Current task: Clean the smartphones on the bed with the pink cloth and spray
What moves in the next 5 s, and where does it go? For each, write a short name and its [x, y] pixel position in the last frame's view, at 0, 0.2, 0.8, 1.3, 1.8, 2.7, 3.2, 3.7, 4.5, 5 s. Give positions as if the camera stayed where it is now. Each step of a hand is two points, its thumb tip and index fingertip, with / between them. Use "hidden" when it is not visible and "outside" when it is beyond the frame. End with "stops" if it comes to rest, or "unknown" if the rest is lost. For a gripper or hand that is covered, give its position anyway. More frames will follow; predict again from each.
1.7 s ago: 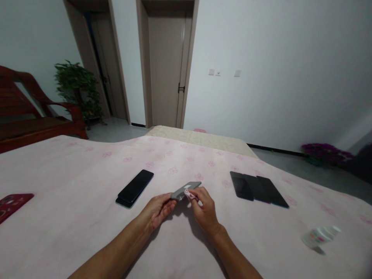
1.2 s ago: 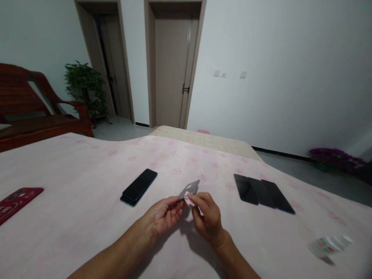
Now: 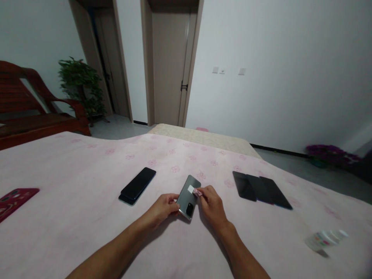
silver-backed smartphone: [189, 197] [190, 196] [191, 201] [183, 202] [185, 194] [183, 197] stops
small pink cloth: [198, 192] [182, 204] [213, 188] [197, 187] [201, 189] [203, 191] [202, 192] [204, 192] [205, 195] [205, 192]
left hand: [185, 208]/[188, 204] [185, 208]/[187, 206] [180, 206]/[187, 202] [183, 192]/[184, 189] [185, 194]/[187, 193] [187, 198]/[190, 195] stops
right hand: [200, 193]/[194, 192] [187, 205]/[180, 204] [210, 187]/[208, 187] [198, 188]/[194, 185] [203, 190]/[198, 191] [202, 190]/[199, 194] [201, 190]/[199, 194] [202, 190]/[200, 195] [200, 194]/[198, 185] [202, 191]/[196, 187]

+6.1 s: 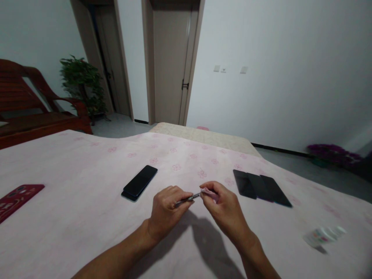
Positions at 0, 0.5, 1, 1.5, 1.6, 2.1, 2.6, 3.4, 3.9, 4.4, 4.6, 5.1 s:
silver-backed smartphone: [188, 198] [188, 198] [188, 198] [188, 199] [187, 199] [186, 200] [188, 196] [185, 188] [186, 191] [186, 194] stops
left hand: [191, 199]/[194, 197] [191, 199]/[194, 198] [191, 199]/[193, 197] [191, 198]/[193, 197] [192, 198]/[193, 197] [191, 199]/[193, 197] [189, 197]/[191, 195] [185, 190]/[187, 189] [187, 193]/[189, 192] [188, 195]/[190, 194] [190, 196]/[191, 195] [190, 197]/[192, 196]
right hand: [204, 192]/[201, 189] [204, 191]/[201, 187] [203, 191]/[202, 188] [203, 191]/[202, 188] [200, 194]/[199, 191] [200, 196]/[197, 192] [203, 187]/[203, 186] [206, 186]/[202, 184] [205, 189]/[203, 193] [203, 193]/[201, 198] stops

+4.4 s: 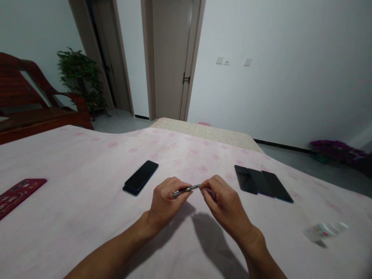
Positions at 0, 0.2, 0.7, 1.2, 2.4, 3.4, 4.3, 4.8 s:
silver-backed smartphone: [187, 189] [188, 190] [187, 191] [184, 187] [184, 207] [186, 210] [186, 210] [182, 207]
small pink cloth: [208, 190] [208, 191] [206, 190] [202, 186] [208, 176] [197, 190] [196, 191] [217, 193]
left hand: [189, 190]/[191, 189] [191, 191]/[192, 190] [191, 192]/[193, 191] [188, 187]/[189, 187] [193, 200]/[193, 207] [195, 190]/[194, 190] [193, 189]/[186, 184] [195, 237]/[202, 206]
right hand: [205, 188]/[202, 193] [206, 190]/[203, 194] [204, 189]/[203, 193] [207, 181]/[208, 184] [212, 175]/[215, 171] [190, 191]/[192, 184] [194, 188]/[192, 192] [211, 189]/[211, 195]

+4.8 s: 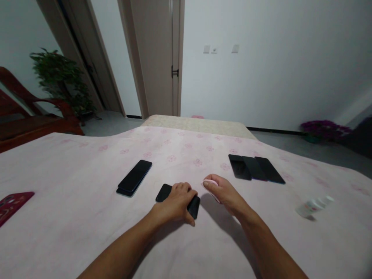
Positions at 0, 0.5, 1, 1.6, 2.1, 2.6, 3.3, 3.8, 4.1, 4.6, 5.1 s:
silver-backed smartphone: [178, 201] [172, 202] [177, 193] [181, 194] stops
small pink cloth: [210, 184] [211, 183] [205, 190] [203, 188] stops
left hand: [193, 228]/[198, 198] [192, 220]/[192, 195] [182, 184]/[182, 185] [184, 186]/[183, 185] [185, 187]/[185, 187] stops
right hand: [204, 181]/[204, 186] [204, 182]/[207, 188] [199, 190]/[199, 196] stops

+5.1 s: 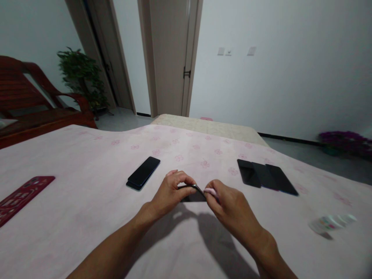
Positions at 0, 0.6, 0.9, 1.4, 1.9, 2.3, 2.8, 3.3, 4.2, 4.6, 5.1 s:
silver-backed smartphone: [191, 195] [191, 194] [191, 195] [191, 194] [190, 194] [190, 194] [190, 191] [184, 190] [193, 192] [193, 195] [191, 197]
small pink cloth: [210, 191] [210, 190] [210, 190] [211, 190] [210, 191] [209, 191] [210, 188] hidden hidden [208, 186] [197, 194]
left hand: [196, 188]/[195, 189] [195, 187]/[195, 189] [196, 187]/[195, 188] [195, 188]/[195, 189] [195, 189]/[195, 190] [195, 188]/[195, 189] [192, 184]/[192, 184] [181, 171]/[178, 170] [183, 191]/[183, 178] [185, 199]/[182, 181] [185, 209]/[181, 189]
right hand: [208, 191]/[208, 196] [209, 190]/[207, 194] [208, 190]/[207, 195] [209, 191]/[208, 194] [209, 191]/[207, 194] [208, 192]/[207, 195] [209, 188]/[206, 190] [196, 195]/[188, 190] [208, 185]/[205, 186] [212, 190]/[204, 184] [203, 198]/[194, 194]

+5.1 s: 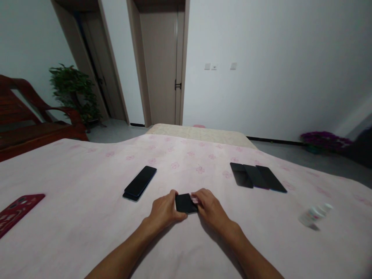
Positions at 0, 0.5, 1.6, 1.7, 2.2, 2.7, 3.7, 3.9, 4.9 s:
silver-backed smartphone: [189, 202] [190, 195] [192, 198] [192, 198] [192, 197] [193, 197] [190, 189] [189, 185] [187, 188]
small pink cloth: [194, 199] [193, 197] [195, 192] [198, 187] [199, 182] [199, 186] [198, 178] [187, 187] [184, 194]
left hand: [184, 215]/[178, 196] [184, 208]/[175, 196] [192, 216]/[183, 202] [192, 217]/[184, 201] [194, 216]/[183, 199] [195, 217]/[184, 201] [183, 197]/[185, 199] [182, 196]/[183, 200] [175, 192]/[179, 191]
right hand: [200, 202]/[192, 199] [197, 198]/[189, 196] [199, 193]/[192, 191] [202, 190]/[196, 187] [201, 182]/[197, 181] [201, 186]/[196, 186] [199, 181]/[193, 178] [192, 188]/[185, 184] [188, 194]/[183, 195]

